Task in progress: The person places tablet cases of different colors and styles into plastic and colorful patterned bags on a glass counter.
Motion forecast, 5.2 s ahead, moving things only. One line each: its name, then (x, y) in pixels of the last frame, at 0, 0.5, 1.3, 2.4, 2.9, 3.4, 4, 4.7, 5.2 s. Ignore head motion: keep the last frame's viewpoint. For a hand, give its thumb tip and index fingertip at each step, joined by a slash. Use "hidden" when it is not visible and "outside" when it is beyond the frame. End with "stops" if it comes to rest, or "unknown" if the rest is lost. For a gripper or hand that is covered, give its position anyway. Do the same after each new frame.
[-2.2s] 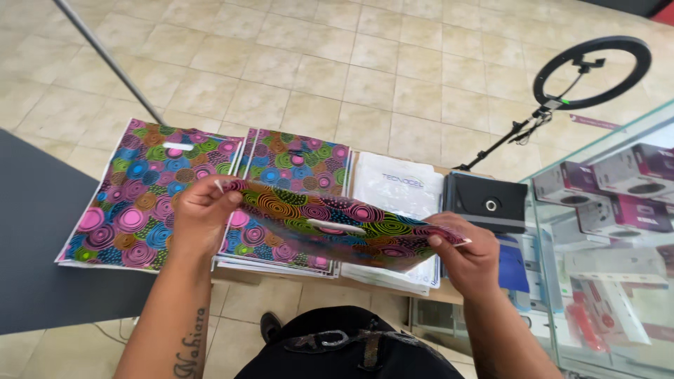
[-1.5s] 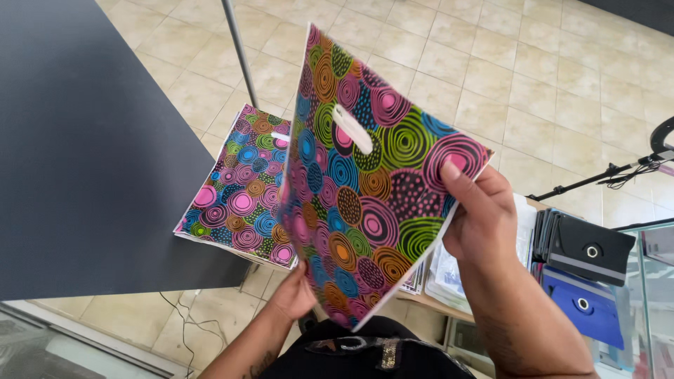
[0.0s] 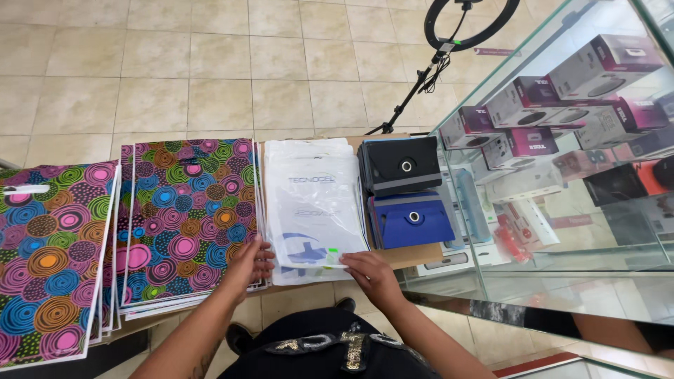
white Tecnocel plastic pouch: (314, 214) (305, 226) (327, 223) (290, 268) (225, 285) (223, 317) (270, 294) (311, 255) (263, 272)
black tablet case: (404, 164) (404, 164) (404, 164) (404, 164) (404, 164) (395, 164) (388, 163) (301, 287) (261, 306)
left hand: (259, 238)/(268, 244) (280, 184)/(282, 175) (284, 306)/(282, 300) (252, 299)/(254, 279) (171, 317)/(174, 301) (103, 331)/(117, 285) (215, 333)/(229, 313) (241, 313)/(248, 313) (211, 300)/(203, 255)
right hand: (345, 271)/(339, 262) (361, 268)/(356, 257) (291, 297)/(284, 297) (319, 290)/(304, 291) (337, 289)/(328, 259) (411, 179)/(414, 190) (418, 193)/(425, 176) (385, 282)/(390, 258) (376, 269)/(378, 264)

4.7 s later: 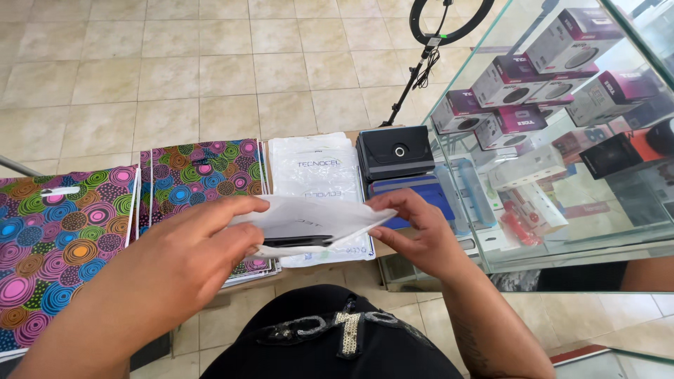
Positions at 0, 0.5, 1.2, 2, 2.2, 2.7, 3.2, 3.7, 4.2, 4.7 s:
white Tecnocel plastic pouch: (311, 226) (264, 244) (256, 259) (255, 265) (259, 265) (263, 263) (292, 254) (409, 187) (416, 203) (405, 212)
black tablet case: (298, 241) (261, 258) (246, 269) (259, 272) (263, 273) (264, 275) (288, 263) (382, 224) (394, 232) (383, 234)
colorful circle-patterned bag: (205, 189) (205, 189) (205, 189) (205, 189) (205, 189) (205, 189) (205, 189) (204, 201) (217, 194) (265, 217)
left hand: (242, 248)/(248, 247) (216, 235)/(207, 191) (221, 254)/(188, 212) (231, 258)/(204, 228) (240, 260)/(214, 231) (257, 262)/(232, 233) (234, 246)/(235, 237) (252, 160)/(246, 151) (245, 193)/(237, 185) (303, 232)/(294, 238)
right hand: (373, 234)/(376, 212) (364, 222)/(366, 219) (315, 233)/(315, 232) (285, 243)/(288, 243) (279, 247)/(282, 247) (267, 254)/(270, 253) (335, 262)/(352, 175) (400, 232)/(405, 218) (414, 236)/(412, 233) (404, 237)/(403, 233)

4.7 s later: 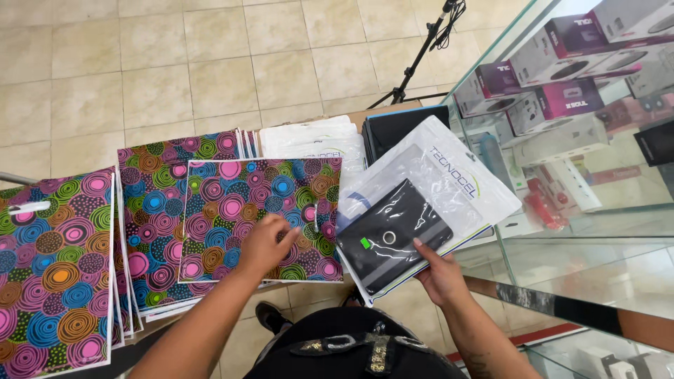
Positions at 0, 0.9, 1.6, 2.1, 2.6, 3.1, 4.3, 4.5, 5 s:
white Tecnocel plastic pouch: (419, 211) (465, 197) (434, 198) (434, 185) (426, 175) (436, 191) (414, 164) (405, 161) (387, 187)
black tablet case: (394, 236) (428, 231) (391, 214) (392, 208) (385, 210) (396, 215) (377, 196) (369, 192) (359, 214)
colorful circle-patterned bag: (261, 219) (265, 215) (275, 226) (272, 230) (263, 234) (269, 251) (249, 264) stops
left hand: (304, 237)/(294, 242) (336, 207)/(321, 215) (326, 221)/(325, 214) (319, 232)/(317, 227) (317, 246)/(318, 238) (318, 266)/(318, 242) (311, 240)/(321, 224) (315, 241)/(319, 236) (321, 247)/(320, 246)
right hand: (418, 240)/(416, 234) (447, 245)/(454, 229) (404, 243)/(412, 229) (409, 236)/(419, 222) (402, 236)/(416, 219) (417, 235)/(427, 219) (393, 216)/(401, 202) (386, 210)/(393, 197) (380, 239)/(386, 227)

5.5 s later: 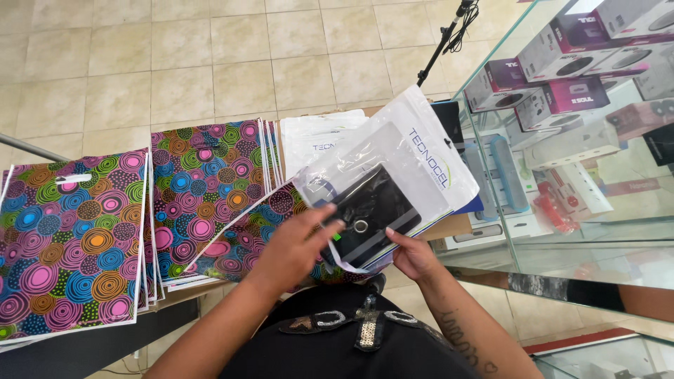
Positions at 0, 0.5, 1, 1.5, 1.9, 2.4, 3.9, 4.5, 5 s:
white Tecnocel plastic pouch: (384, 184) (336, 158) (271, 180) hidden hidden hidden hidden hidden hidden
black tablet case: (365, 219) (348, 203) hidden hidden hidden hidden hidden hidden hidden
colorful circle-patterned bag: (269, 242) (311, 259) (297, 239) (289, 246) (232, 264) (161, 311) (242, 268) (178, 214) (16, 226)
left hand: (328, 244)/(346, 232) (274, 213)/(274, 200) (201, 220)/(184, 200) (173, 265)/(143, 254) (139, 284)/(148, 281) (125, 291)/(132, 290) (249, 312)/(229, 275) (125, 306)/(123, 304) outside
right hand: (389, 230)/(384, 215) (386, 215)/(379, 191) (377, 190)/(378, 181) (377, 184)/(380, 176) (347, 178)/(353, 152) (212, 264)/(208, 260) (189, 330)/(191, 325) (303, 176)/(337, 110) (140, 254)/(143, 244)

